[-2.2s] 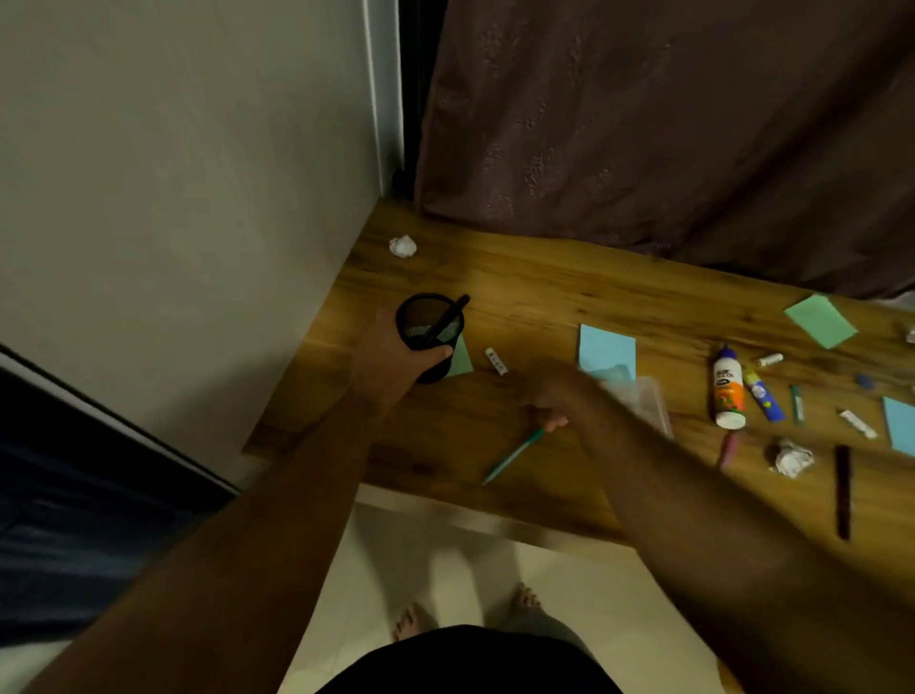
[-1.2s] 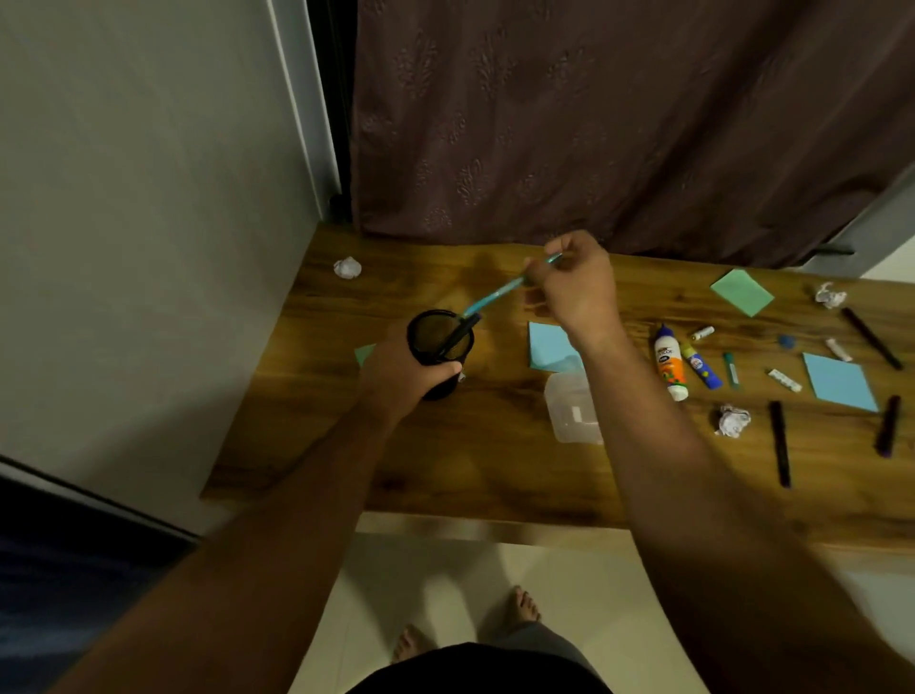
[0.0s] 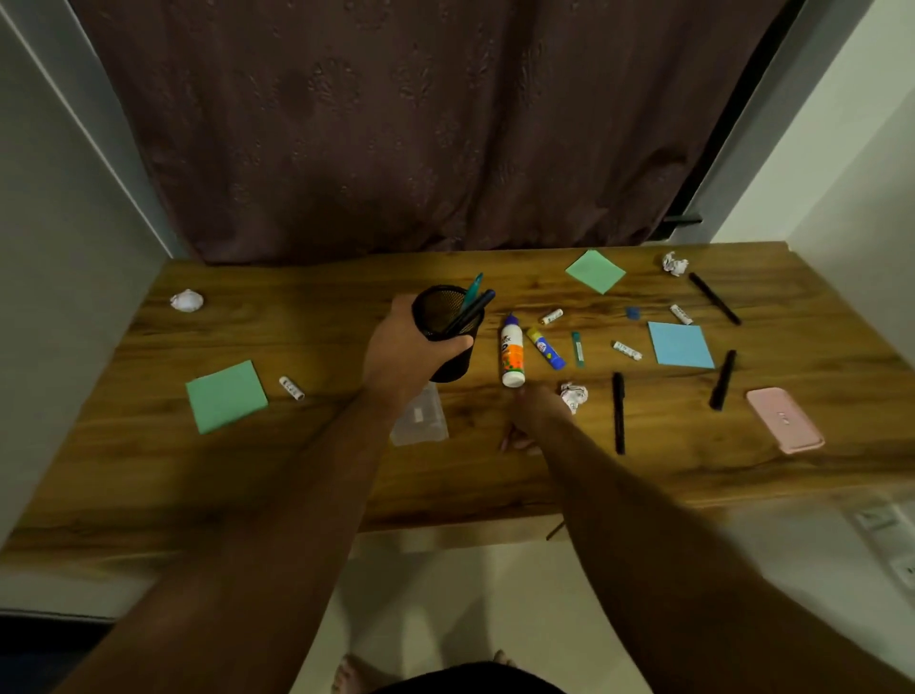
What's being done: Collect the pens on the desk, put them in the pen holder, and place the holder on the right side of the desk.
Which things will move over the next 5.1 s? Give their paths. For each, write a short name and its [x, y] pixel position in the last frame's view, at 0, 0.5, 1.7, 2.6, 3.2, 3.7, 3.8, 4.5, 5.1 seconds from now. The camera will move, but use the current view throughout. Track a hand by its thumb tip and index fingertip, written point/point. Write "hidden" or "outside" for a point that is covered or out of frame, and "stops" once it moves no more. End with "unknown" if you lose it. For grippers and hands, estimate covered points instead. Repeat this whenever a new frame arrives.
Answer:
black mesh pen holder: [445, 329] [542, 343] [564, 342] [645, 347] [679, 339] [691, 337] [691, 337] [695, 331] [698, 292]
teal pen: [472, 293] [569, 311] [599, 312] hidden hidden hidden hidden hidden hidden
pink pen: [509, 431] [654, 286] [589, 323] [672, 322] [724, 321] [742, 318] [743, 318] [744, 291] [745, 269]
black pen: [619, 412] [619, 412] [627, 407] [676, 316] [699, 316] hidden hidden hidden hidden
thick black marker: [723, 379] [723, 379] [723, 379] [723, 379] [723, 379] [725, 383] [750, 347] [694, 312] hidden
left hand: [474, 340]/[429, 301] [570, 356]/[526, 313] [590, 354]/[552, 311] [669, 365]/[634, 312] [708, 351]/[660, 311] [720, 351]/[671, 312] [722, 351]/[672, 310] [726, 339]/[689, 294] [725, 301]/[682, 268]
right hand: [513, 410]/[511, 420] [635, 287]/[635, 284] [619, 399]/[631, 411] [677, 324]/[685, 319] [748, 369]/[752, 376] [725, 369]/[730, 367] [750, 344]/[752, 347] [713, 308]/[698, 305] [767, 310]/[769, 318]

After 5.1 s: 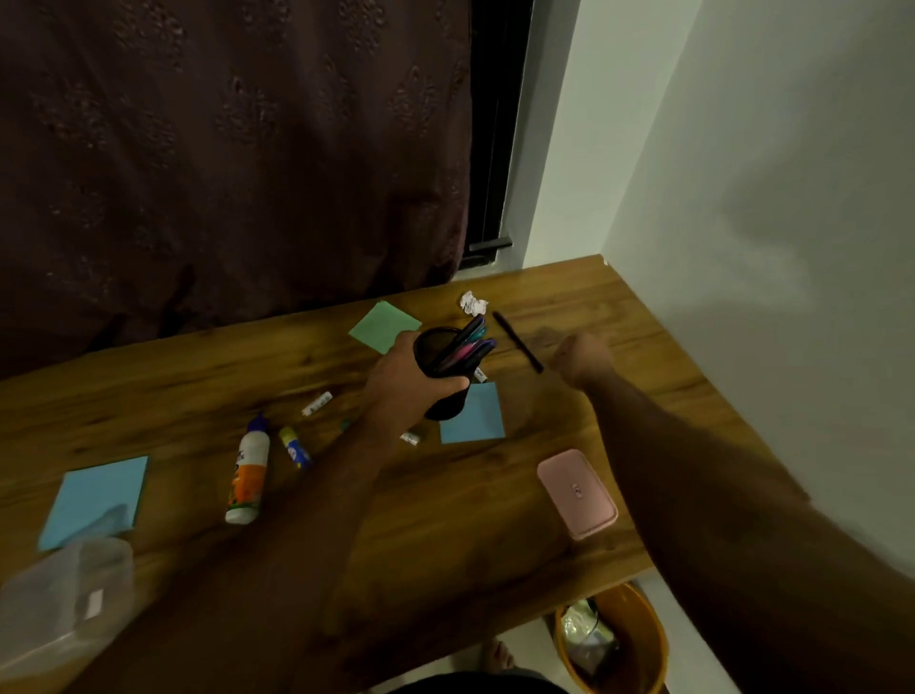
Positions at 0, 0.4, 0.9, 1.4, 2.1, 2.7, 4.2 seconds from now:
black mesh pen holder: [443, 369] [464, 349] [459, 355] [431, 357] [265, 376] [217, 391] [286, 363]
pink pen: [463, 351] [484, 330] [481, 334] [402, 341] [279, 351] [231, 368] [301, 340]
thin black pen: [518, 341] [511, 331] [536, 301] [434, 291] hidden hidden hidden
left hand: [469, 380]/[428, 338] [483, 359]/[432, 323] [479, 362]/[428, 328] [453, 359]/[397, 329] [302, 372]/[239, 353] [262, 392]/[206, 362] [324, 366]/[271, 331]
right hand: [556, 357]/[562, 365] [520, 343]/[530, 351] [522, 308]/[524, 312] [424, 316]/[424, 297] [365, 368]/[366, 371] [342, 400]/[346, 397] [410, 361]/[421, 360]

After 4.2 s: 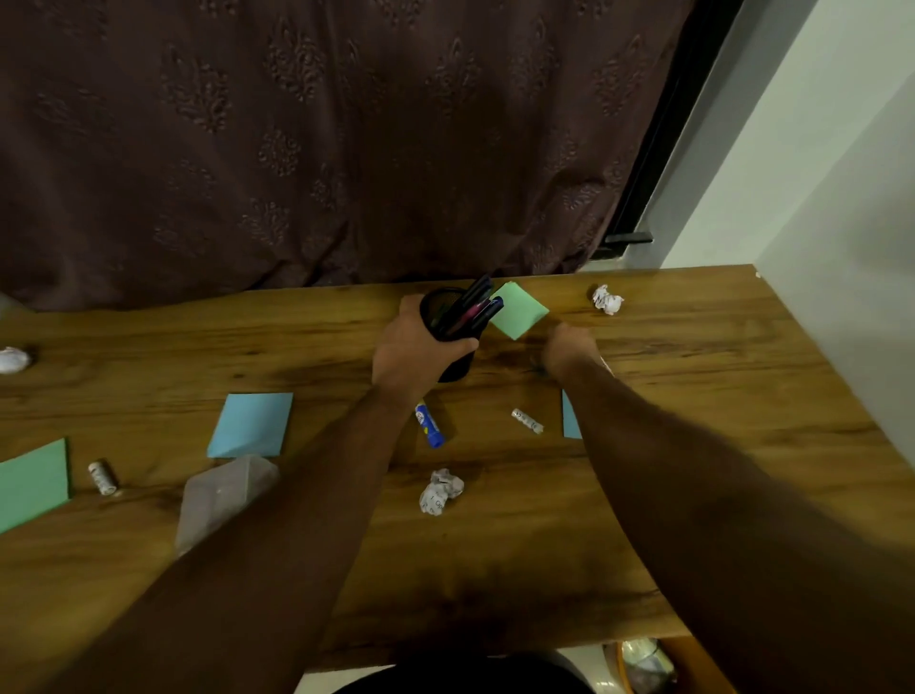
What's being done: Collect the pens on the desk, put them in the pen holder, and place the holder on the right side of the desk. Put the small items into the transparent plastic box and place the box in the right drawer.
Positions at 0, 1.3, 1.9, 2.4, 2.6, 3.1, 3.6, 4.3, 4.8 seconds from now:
black mesh pen holder: [450, 332] [562, 364] [768, 422] [901, 498] outside outside outside stops
pink pen: [470, 312] [586, 361] [878, 433] outside outside outside outside hidden hidden
left hand: [478, 340]/[428, 298] [593, 388]/[546, 331] [855, 465]/[793, 392] outside outside outside [843, 459]/[831, 450] [544, 426]/[534, 421] [434, 424]/[434, 422]
right hand: [543, 349]/[553, 349] [615, 346]/[628, 323] [844, 457]/[837, 428] outside outside outside [858, 494]/[855, 520] [586, 443]/[588, 431] [485, 464]/[490, 450]

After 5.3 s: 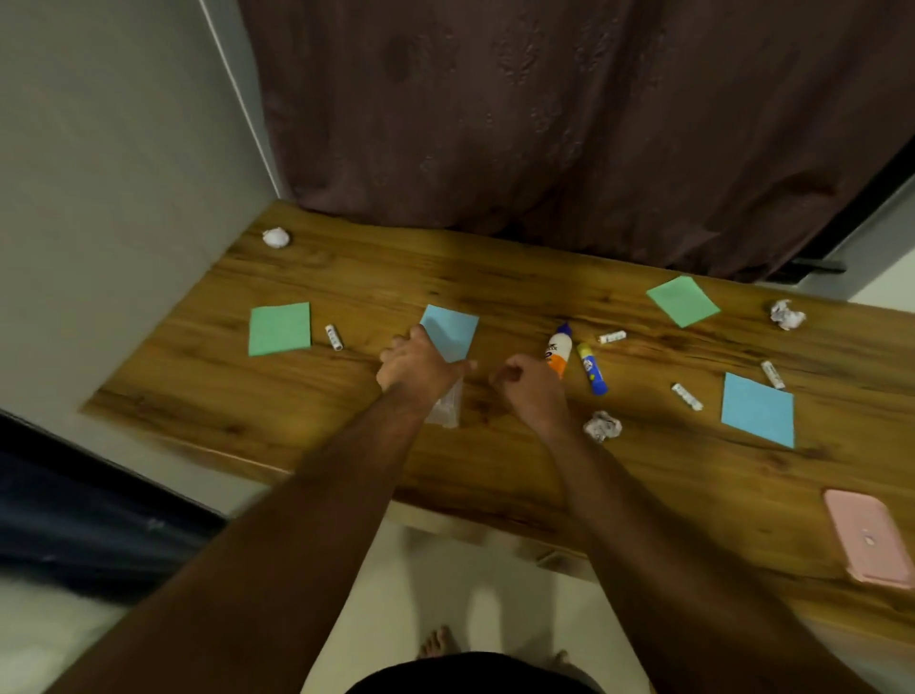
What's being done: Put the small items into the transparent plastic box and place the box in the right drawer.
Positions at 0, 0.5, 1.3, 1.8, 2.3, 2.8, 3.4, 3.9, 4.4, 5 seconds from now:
transparent plastic box: [440, 398] [481, 353] [728, 448] [733, 458] [742, 464] stops
pink box lid: [868, 538] [868, 538] [868, 538] [856, 533] [843, 510] [862, 510] stops
white battery: [772, 373] [772, 373] [772, 373] [772, 373] [772, 373] [772, 373] [777, 373] [766, 354] [769, 395] [773, 454]
left hand: [475, 365]/[416, 337] [475, 328]/[456, 325] [719, 426]/[716, 424] [726, 441]/[716, 428] [734, 447]/[722, 435] [732, 416]/[713, 408] [705, 362]/[692, 366] [692, 364]/[693, 372] [697, 384]/[683, 374] [684, 391]/[684, 386]
right hand: [493, 376]/[497, 374] [504, 344]/[510, 347] [761, 449]/[754, 443] [857, 485]/[875, 488] [824, 496]/[864, 509] [835, 446]/[864, 451] [785, 365]/[796, 383] [760, 351]/[762, 356] [738, 431]/[728, 421] [753, 392]/[748, 393]

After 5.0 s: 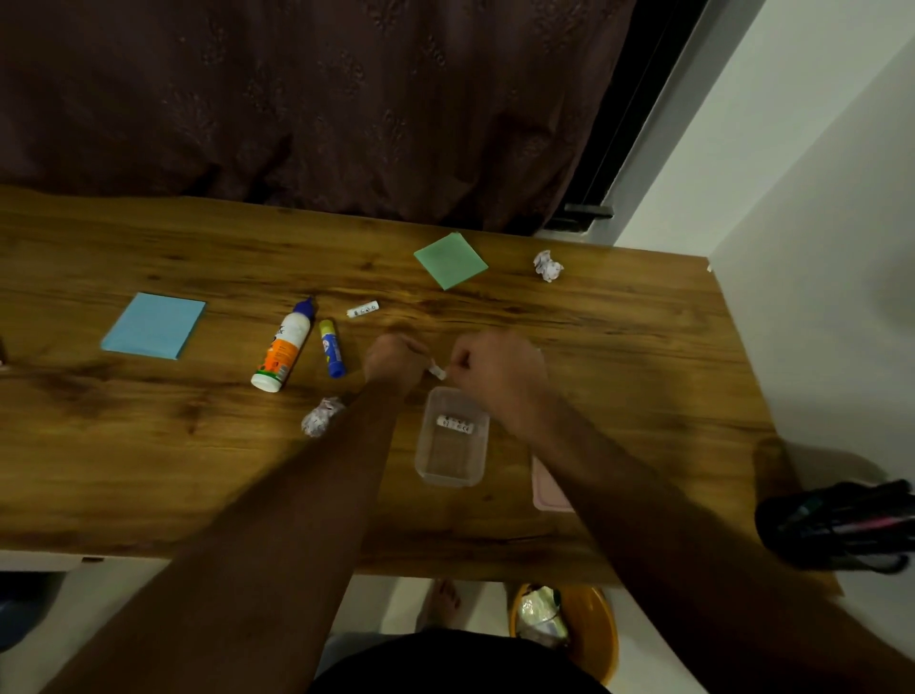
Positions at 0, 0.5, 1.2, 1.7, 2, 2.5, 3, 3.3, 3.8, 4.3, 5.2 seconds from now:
white battery: [435, 369] [448, 340] [448, 409] [448, 457] stops
white battery: [363, 308] [363, 308] [375, 308] [384, 308] [453, 322] [446, 387] [440, 451] [451, 430] stops
white battery: outside outside outside outside outside outside outside outside outside outside [430, 370]
left hand: [428, 362]/[430, 356] [442, 327]/[442, 316] [382, 314]/[368, 303] [381, 309]/[370, 306] [462, 299]/[456, 299] [449, 335]/[446, 354] [449, 373]/[439, 379] [394, 347]/[386, 357] [64, 330]/[62, 337] outside [422, 382]/[428, 367]
right hand: [449, 361]/[450, 362] [446, 332]/[448, 322] [447, 457]/[447, 429] [447, 423]/[451, 411] [458, 314]/[473, 316] [465, 403]/[464, 398] [449, 436]/[445, 431] [389, 362]/[407, 362] [168, 343]/[187, 345] [99, 354]/[127, 356] [428, 379]/[430, 367]

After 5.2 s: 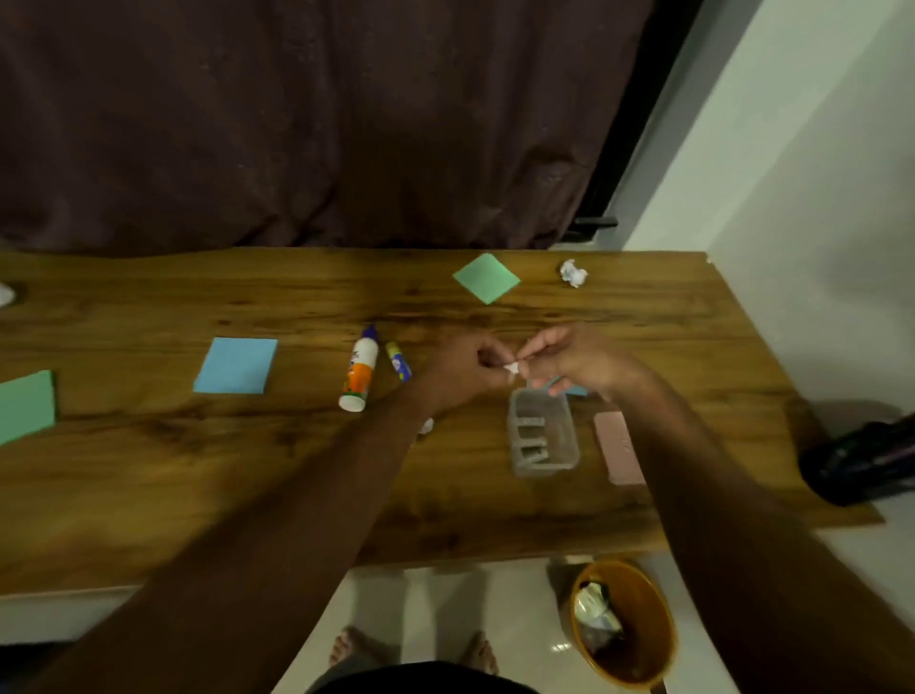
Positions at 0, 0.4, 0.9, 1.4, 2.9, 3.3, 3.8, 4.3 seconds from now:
pink box lid: [619, 448] [619, 448] [619, 448] [622, 446] [540, 410] [538, 412] [535, 412] [545, 418]
white battery: [512, 368] [524, 392] [537, 420] [534, 420] hidden hidden hidden hidden
left hand: [509, 378]/[510, 366] [529, 401]/[529, 389] [522, 414]/[533, 388] [520, 386]/[512, 376] [517, 389]/[517, 392] [522, 389]/[522, 396] stops
right hand: [519, 373]/[518, 364] [546, 417]/[536, 404] [556, 398]/[545, 389] [605, 439]/[638, 423] [521, 411]/[560, 369] [515, 419]/[552, 370] [512, 424]/[550, 372] [555, 383]/[574, 369]

